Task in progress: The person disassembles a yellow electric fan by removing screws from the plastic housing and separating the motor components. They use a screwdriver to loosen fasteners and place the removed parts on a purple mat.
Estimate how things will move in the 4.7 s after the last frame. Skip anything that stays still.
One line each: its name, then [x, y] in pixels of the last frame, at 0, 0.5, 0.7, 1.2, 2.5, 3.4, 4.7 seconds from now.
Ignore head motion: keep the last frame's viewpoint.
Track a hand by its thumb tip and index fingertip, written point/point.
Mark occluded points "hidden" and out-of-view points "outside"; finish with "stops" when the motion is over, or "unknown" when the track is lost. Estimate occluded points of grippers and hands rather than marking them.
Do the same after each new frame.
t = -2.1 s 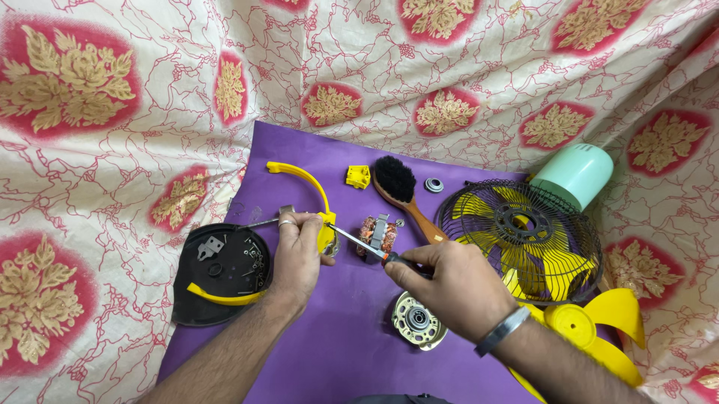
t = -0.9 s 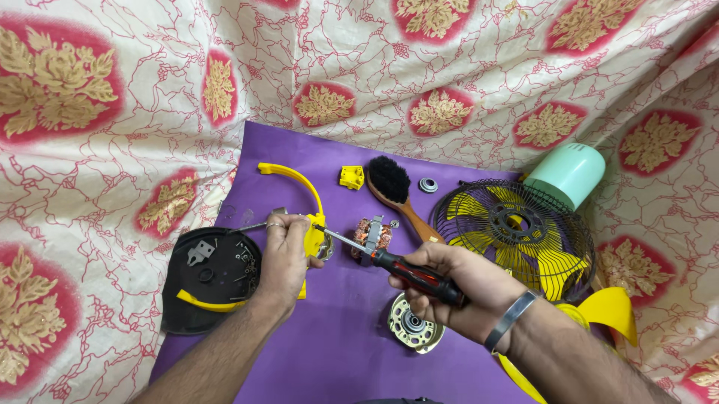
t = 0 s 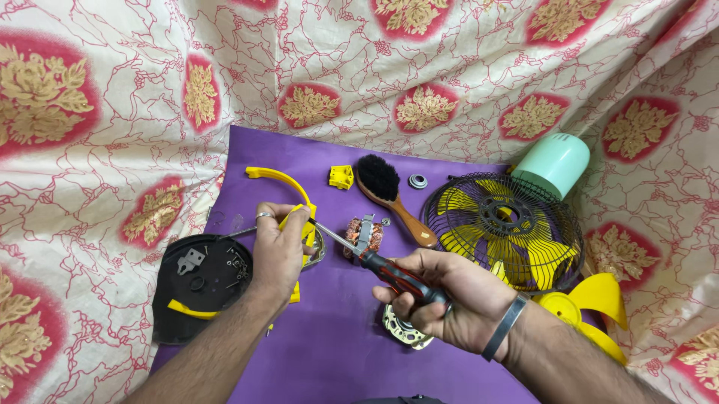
yellow plastic housing half with screw holes: [301, 224] [303, 223] [302, 223] [305, 212] [302, 213] [303, 217] [305, 209]
left hand: [305, 210]/[295, 213] [311, 211]/[298, 215] [310, 210]/[297, 214] [305, 197]/[297, 204] [311, 203]/[297, 208] [303, 203]/[293, 211] [311, 202]/[314, 190]
right hand: [410, 260]/[395, 278] [389, 263]/[376, 271] [381, 276]/[379, 254] [409, 244]/[384, 272] [373, 278]/[378, 246] [374, 259]/[381, 279] [377, 272]/[392, 265]

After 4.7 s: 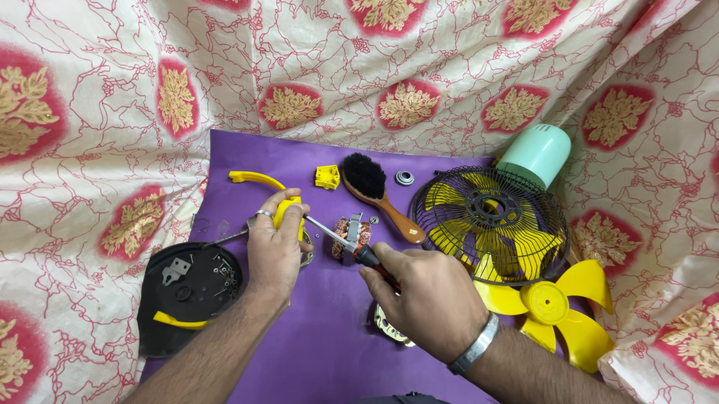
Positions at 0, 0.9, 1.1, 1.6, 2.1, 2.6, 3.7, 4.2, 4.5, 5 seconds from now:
red and black screwdriver: [365, 256] [383, 217] [384, 216] [376, 217] [376, 217] [378, 233] [351, 267] stops
yellow plastic housing half with screw holes: [289, 213] [355, 230] [354, 230] [356, 257] [354, 253] [309, 239] [282, 228] [278, 224] stops
left hand: [295, 207]/[297, 194] [348, 232]/[343, 205] [348, 230]/[337, 204] [352, 232]/[359, 232] [349, 223]/[362, 243] [298, 215]/[309, 210] [273, 210]/[296, 203] [268, 208]/[295, 198] [267, 204]/[295, 203] [265, 204]/[293, 203]
right hand: [362, 274]/[378, 266] [367, 232]/[366, 241] [370, 230]/[362, 239] [365, 239]/[371, 249] [364, 239]/[362, 255] [372, 243]/[373, 256] [360, 265]/[342, 293] [365, 265]/[343, 294] [371, 261]/[348, 288] [371, 259]/[348, 285]

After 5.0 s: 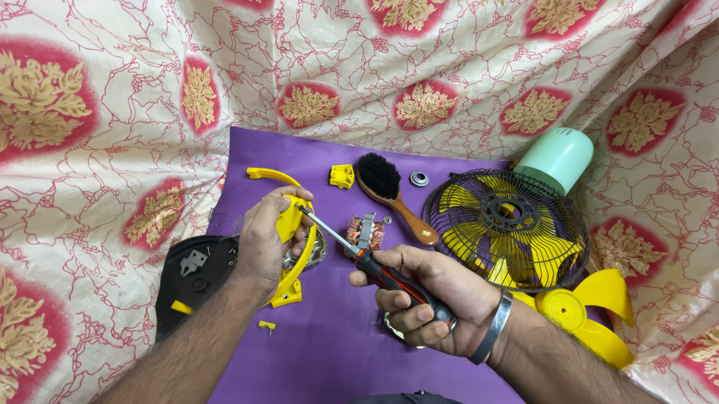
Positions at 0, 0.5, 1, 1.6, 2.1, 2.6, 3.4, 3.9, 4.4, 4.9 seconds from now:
red and black screwdriver: [368, 264] [378, 258] [373, 257] [377, 248] [404, 221] [413, 229] [392, 232] [441, 214] [366, 281] [355, 276]
yellow plastic housing half with screw holes: [291, 218] [299, 221] [276, 217] [289, 230] [349, 244] [351, 248] [303, 272] [308, 272] [285, 251] [285, 252]
left hand: [283, 198]/[309, 198] [295, 207]/[314, 210] [299, 209]/[306, 207] [293, 211]/[301, 206] [367, 244]/[368, 239] [368, 254]/[374, 242] [291, 249]/[315, 245] [287, 248]/[315, 250] [269, 217]/[305, 225] [267, 237]/[307, 230]
right hand: [384, 255]/[361, 279] [373, 275]/[391, 275] [400, 250]/[375, 274] [387, 278]/[386, 242] [382, 244]/[379, 251] [379, 248]/[390, 248] [383, 272]/[391, 263] [413, 242]/[426, 246] [375, 289]/[372, 300] [368, 282]/[354, 288]

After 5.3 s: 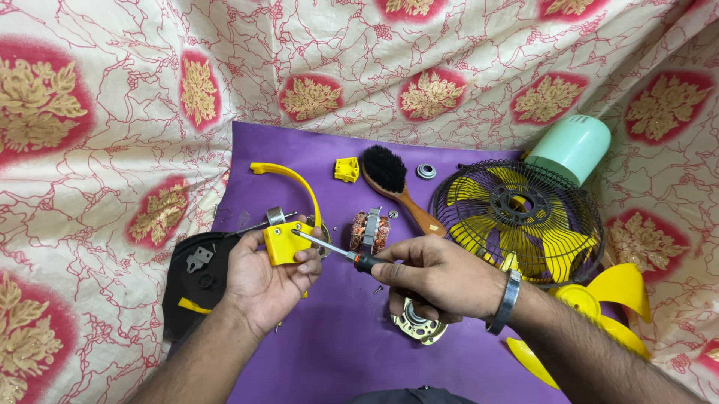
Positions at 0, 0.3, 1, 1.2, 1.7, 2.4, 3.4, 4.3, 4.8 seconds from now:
red and black screwdriver: [365, 263] [360, 264] [368, 257] [368, 255] [389, 253] [383, 240] [377, 260] stops
yellow plastic housing half with screw holes: [288, 242] [292, 243] [293, 243] [292, 245] [302, 243] [293, 248] [288, 254] stops
left hand: [272, 228]/[306, 220] [275, 226]/[311, 220] [277, 222]/[312, 227] [273, 224]/[311, 229] [284, 225]/[319, 223] [279, 230]/[309, 226] [275, 237]/[307, 234] stops
right hand: [378, 270]/[367, 277] [373, 271]/[361, 275] [377, 278]/[370, 255] [380, 270]/[376, 246] [429, 239]/[422, 249] [439, 219]/[419, 219] [399, 254]/[400, 277] [394, 257]/[401, 283] [387, 261]/[391, 268]

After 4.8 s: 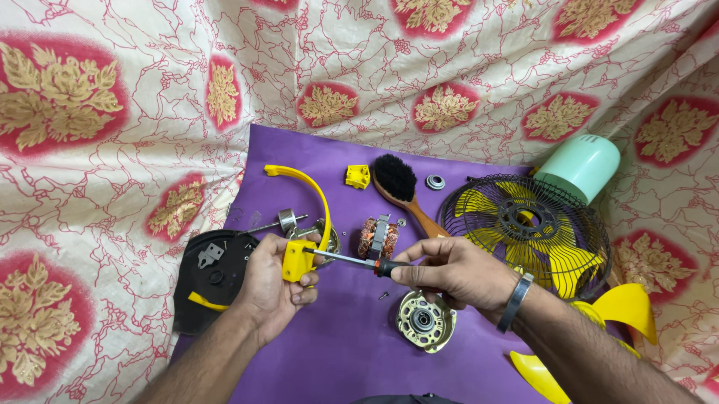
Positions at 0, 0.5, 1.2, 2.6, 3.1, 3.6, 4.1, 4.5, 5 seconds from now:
red and black screwdriver: [385, 267] [391, 256] [389, 267] [397, 275] [407, 269] [404, 255] [386, 212] [412, 224] [414, 230]
yellow plastic housing half with screw holes: [298, 260] [302, 258] [299, 263] [309, 269] [308, 270] [306, 267] [346, 260] [326, 255] [343, 272]
left hand: [287, 243]/[318, 241] [289, 242]/[321, 242] [288, 245]/[318, 243] [300, 256]/[328, 242] [301, 256]/[330, 244] [299, 251]/[326, 245] [340, 245]/[365, 238] [317, 241]/[337, 235] [337, 272]/[339, 250]
right hand: [395, 270]/[398, 278] [398, 266]/[403, 283] [397, 280]/[402, 290] [398, 302]/[404, 274] [407, 306]/[402, 274] [416, 287]/[413, 270] [366, 250]/[383, 245] [388, 261]/[403, 253] [390, 264]/[407, 265]

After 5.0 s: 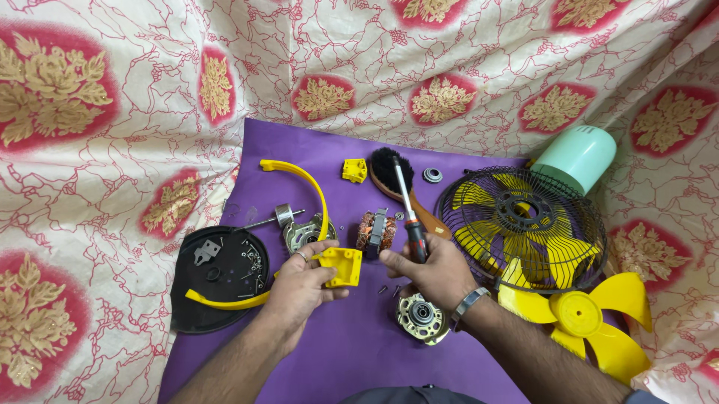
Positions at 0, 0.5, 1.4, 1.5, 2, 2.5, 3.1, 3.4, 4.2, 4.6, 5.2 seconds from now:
red and black screwdriver: [413, 229] [410, 230] [444, 251] [455, 253] [436, 285] [427, 301] stops
yellow plastic housing half with screw holes: [340, 267] [362, 266] [344, 286] [344, 286] [344, 286] [344, 286] [344, 286] [342, 292] [373, 282] [364, 284] [364, 284]
yellow plastic housing half, hollow and ribbed: hidden [290, 278] [290, 278] [290, 278] [290, 278] [290, 278] [292, 295] [310, 316] [318, 318] [313, 325] [310, 308]
small yellow plastic pin: hidden hidden hidden hidden [287, 327] [318, 327] [329, 339] [329, 339] [329, 339] [329, 339] [355, 323]
left hand: [334, 268]/[337, 245] [356, 274]/[357, 261] [294, 305]/[298, 292] [288, 311]/[286, 293] [289, 325]/[296, 296] [318, 321]/[309, 285] [292, 320]/[288, 302] [312, 337]/[306, 319] [321, 331]/[297, 298] [320, 350]/[310, 322] [355, 325]/[356, 309]
right hand: [388, 259]/[405, 259] [381, 267]/[397, 256] [428, 279]/[441, 280] [443, 280]/[459, 278] [451, 292]/[456, 277] [406, 289]/[405, 269] [372, 307]/[366, 286] [353, 318]/[349, 297] [370, 304]/[381, 276] [359, 328]/[348, 308] [364, 324]/[367, 312]

